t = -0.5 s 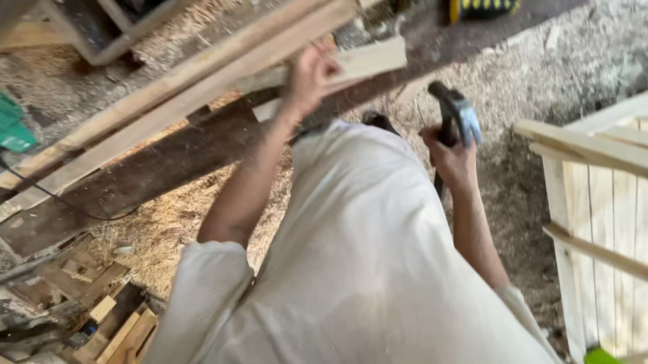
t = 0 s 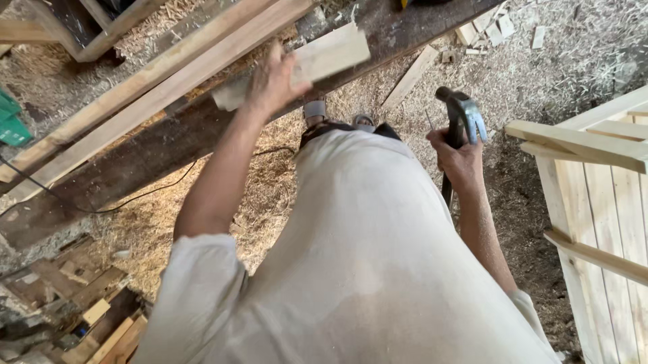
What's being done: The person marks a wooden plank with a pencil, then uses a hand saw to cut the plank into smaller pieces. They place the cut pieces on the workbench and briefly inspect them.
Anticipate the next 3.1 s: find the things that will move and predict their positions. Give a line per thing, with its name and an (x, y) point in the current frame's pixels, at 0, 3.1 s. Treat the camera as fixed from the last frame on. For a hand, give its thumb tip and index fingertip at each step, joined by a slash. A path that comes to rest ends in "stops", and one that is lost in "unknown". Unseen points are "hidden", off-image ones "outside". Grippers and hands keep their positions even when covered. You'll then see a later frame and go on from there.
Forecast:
claw hammer with black handle: (456, 136) (397, 85)
right hand: (432, 136)/(434, 138) (401, 96)/(406, 92)

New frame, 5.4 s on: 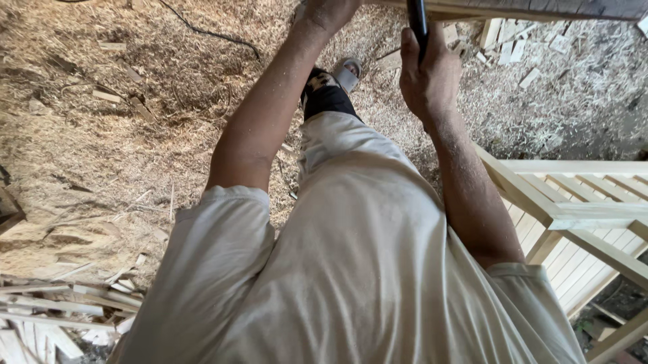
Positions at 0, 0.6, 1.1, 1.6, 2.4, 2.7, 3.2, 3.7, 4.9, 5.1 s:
claw hammer with black handle: (417, 20) (408, 26) (441, 27) outside outside outside (394, 9) (391, 22) (548, 27) (530, 45)
right hand: (411, 32)/(415, 31) (408, 45)/(411, 43) (507, 22)/(452, 28) outside outside outside outside outside (502, 30)/(541, 29) (495, 48)/(513, 54)

